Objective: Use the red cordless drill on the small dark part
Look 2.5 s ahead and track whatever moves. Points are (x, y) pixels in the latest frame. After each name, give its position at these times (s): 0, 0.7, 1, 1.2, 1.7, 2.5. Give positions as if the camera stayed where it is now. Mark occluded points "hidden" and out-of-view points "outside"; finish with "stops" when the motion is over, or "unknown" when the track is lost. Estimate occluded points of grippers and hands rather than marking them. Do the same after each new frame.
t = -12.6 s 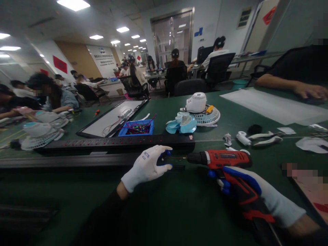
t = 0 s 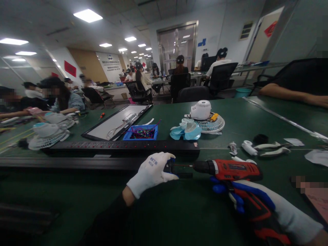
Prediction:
red cordless drill: (239, 180) (237, 179) hidden hidden hidden (233, 177)

